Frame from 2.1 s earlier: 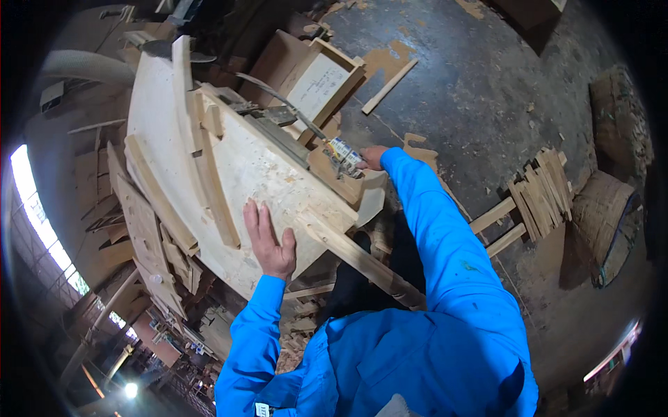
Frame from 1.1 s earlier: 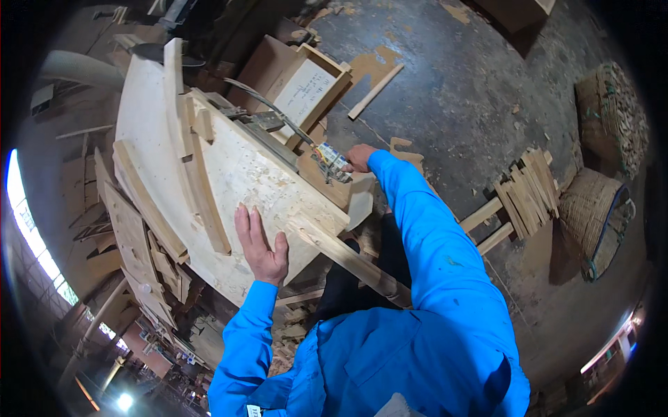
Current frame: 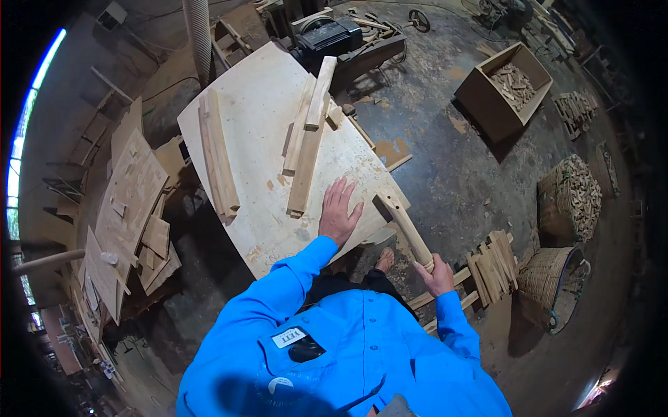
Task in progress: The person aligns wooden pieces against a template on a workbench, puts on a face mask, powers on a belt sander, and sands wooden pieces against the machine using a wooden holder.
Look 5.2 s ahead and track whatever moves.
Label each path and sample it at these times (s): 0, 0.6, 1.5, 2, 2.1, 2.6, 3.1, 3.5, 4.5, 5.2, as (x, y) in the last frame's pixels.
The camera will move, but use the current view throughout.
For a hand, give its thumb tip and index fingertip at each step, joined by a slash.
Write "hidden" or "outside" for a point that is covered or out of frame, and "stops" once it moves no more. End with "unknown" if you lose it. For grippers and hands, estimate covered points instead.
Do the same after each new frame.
plywood sliding table with wooden handle: (280, 162) (262, 167) (271, 170) (274, 169) (274, 168) (280, 164) (309, 157) (296, 160) (289, 174) (297, 175)
short thin wooden slat: (303, 109) (304, 109) (305, 113) (310, 104) (311, 103) (305, 102) (296, 104) (298, 103) (301, 85) (308, 87)
left hand: (359, 204)/(350, 182) (304, 140)/(295, 131) (309, 152)/(298, 147) (310, 138)/(304, 130) (310, 136)/(304, 129) (302, 129)/(294, 124) (290, 128)/(282, 124) (294, 126)/(286, 117) (296, 111)/(293, 94) (301, 110)/(293, 99)
right hand: (417, 265)/(427, 261) (419, 261)/(430, 261) (427, 262)/(437, 261) (428, 263)/(438, 263) (427, 263)/(436, 262) (417, 264)/(428, 263) (410, 265)/(421, 263) (409, 264)/(421, 262) (411, 250)/(420, 249) (414, 253)/(424, 252)

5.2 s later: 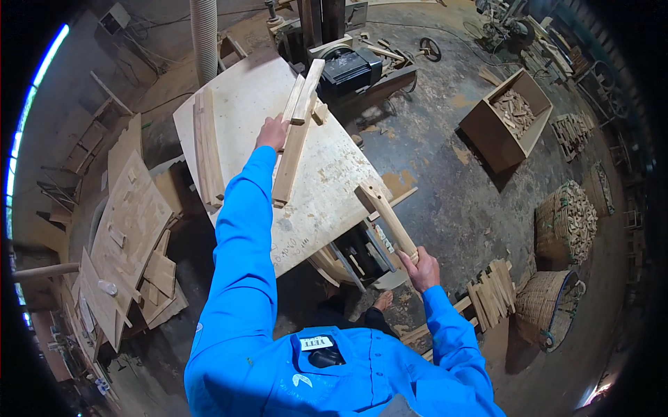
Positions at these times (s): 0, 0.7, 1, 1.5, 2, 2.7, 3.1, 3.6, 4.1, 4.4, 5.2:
plywood sliding table with wooden handle: (273, 158) (273, 160) (271, 165) (271, 167) (276, 169) (265, 148) (261, 133) (264, 140) (272, 166) stops
short thin wooden slat: (293, 99) (290, 114) (289, 122) (294, 112) (296, 108) (285, 90) (280, 86) (287, 91) (288, 104) (292, 117) (295, 109)
left hand: (286, 120)/(281, 112) (280, 141)/(276, 130) (283, 151)/(273, 146) (289, 136)/(284, 133) (295, 124)/(288, 117) (281, 103)/(277, 99) (277, 97)/(273, 94) (285, 102)/(278, 101) (289, 119)/(286, 111) (285, 131)/(279, 128) (293, 121)/(286, 118)
right hand: (401, 253)/(413, 255) (398, 259)/(413, 261) (407, 262)/(420, 263) (407, 262)/(418, 263) (408, 268)/(421, 270) (393, 238)/(407, 241) (384, 221)/(398, 225) (393, 231)/(406, 236) (412, 258)/(424, 261) (397, 242)/(409, 241) (386, 231)/(400, 232)

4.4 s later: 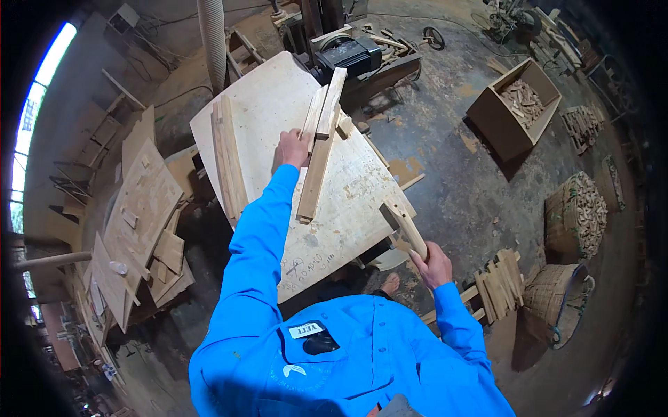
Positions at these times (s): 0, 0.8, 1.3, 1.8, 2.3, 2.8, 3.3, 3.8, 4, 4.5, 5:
plywood sliding table with wooden handle: (292, 170) (295, 168) (287, 156) (281, 138) (286, 149) (293, 167) (291, 167) (297, 157) (298, 154) (304, 152) (307, 151)
short thin wooden slat: (312, 116) (315, 107) (311, 90) (301, 81) (304, 88) (317, 105) (314, 105) (315, 109) (295, 114) (293, 100) (296, 104)
left hand: (305, 131)/(299, 127) (314, 120)/(305, 116) (306, 105)/(304, 98) (299, 91)/(299, 84) (302, 99)/(302, 91) (315, 119)/(309, 113) (309, 121)/(302, 116) (309, 121)/(304, 123) (283, 124)/(280, 122) (293, 111)/(290, 112) (288, 112)/(284, 108)
right hand: (412, 251)/(423, 249) (403, 240)/(415, 241) (396, 225)/(409, 228) (386, 201)/(400, 207) (392, 211)/(407, 217) (404, 236)/(416, 237) (404, 233)/(417, 237) (404, 226)/(418, 231) (386, 223)/(401, 227) stops

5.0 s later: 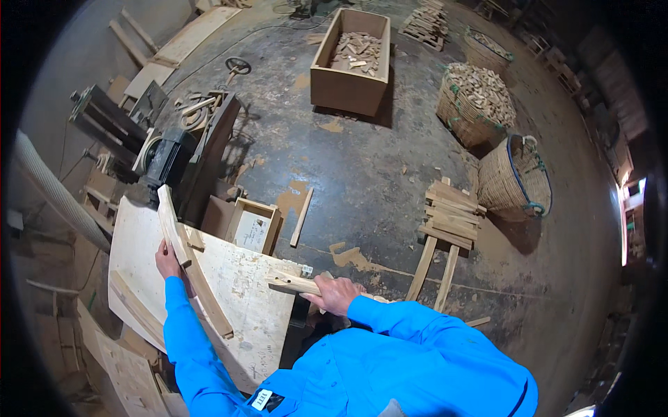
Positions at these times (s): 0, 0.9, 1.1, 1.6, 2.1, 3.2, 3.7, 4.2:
plywood sliding table with wooden handle: (204, 290) (186, 293) (183, 296) (188, 297) (198, 295) (231, 302) (210, 299) (208, 304)
short thin wooden slat: (166, 229) (152, 218) (151, 219) (151, 217) hidden hidden (184, 223) (177, 225)
left hand: (166, 244)/(161, 240) (158, 230)/(152, 227) (156, 231)/(150, 228) (163, 226)/(162, 221) (163, 231)/(161, 228) (169, 250)/(165, 251) (186, 235)/(183, 236) (181, 236)/(178, 237)
right hand: (304, 296)/(319, 286) (303, 282)/(317, 273) (301, 282)/(316, 273) (304, 281)/(320, 271) (302, 287)/(316, 276) (316, 297)/(327, 287) (335, 294)/(348, 285) (334, 295)/(347, 286)

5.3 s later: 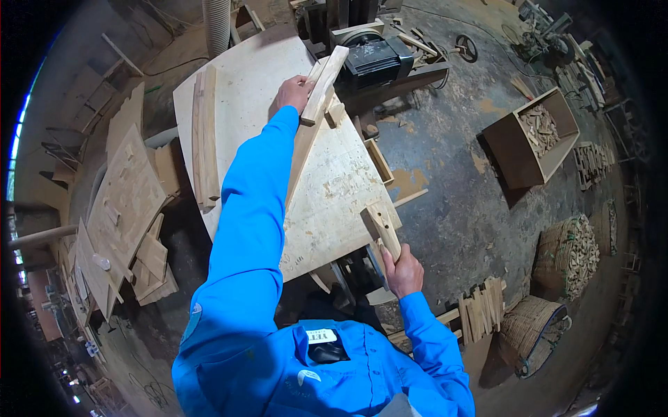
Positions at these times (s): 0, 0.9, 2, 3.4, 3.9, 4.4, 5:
plywood sliding table with wooden handle: (280, 154) (289, 167) (297, 214) (278, 149) (283, 147) (290, 188) (298, 214)
short thin wooden slat: (314, 76) (310, 81) (324, 112) (313, 67) (303, 66) (323, 92) (326, 109)
left hand: (312, 82)/(305, 80) (311, 86)/(306, 84) (322, 121)/(319, 120) (309, 72)/(305, 74) (304, 69)/(301, 72) (323, 96)/(316, 92) (315, 112)/(310, 114)
right hand: (385, 249)/(398, 254) (385, 256)/(399, 261) (398, 288)/(410, 287) (384, 246)/(398, 250) (379, 242)/(393, 247) (393, 273)/(406, 275) (398, 291)/(409, 290)

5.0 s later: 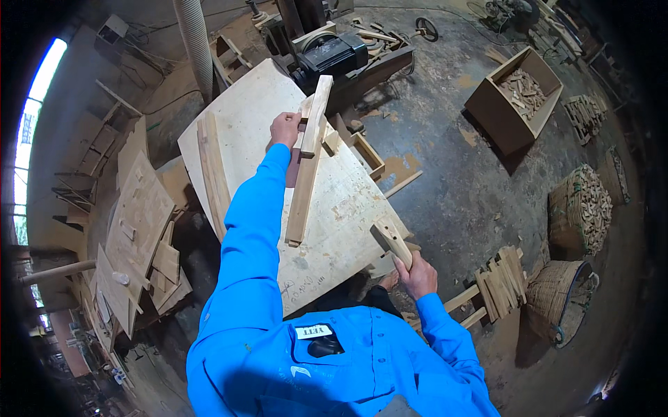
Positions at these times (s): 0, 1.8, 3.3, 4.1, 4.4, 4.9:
plywood sliding table with wooden handle: (282, 186) (263, 139) (278, 167) stops
short thin wooden slat: (306, 109) (290, 74) (402, 226) (445, 351) (460, 324) (505, 252)
left hand: (297, 113)/(293, 116) (288, 76)/(286, 80) (394, 229)/(398, 216) (418, 268)/(417, 262) (421, 271)/(419, 266) (426, 288)/(425, 282)
right hand: (397, 260)/(410, 259) (371, 215)/(387, 220) (401, 228)/(407, 221) (444, 345)/(440, 350) (458, 318)/(455, 322) (501, 248)/(502, 253)

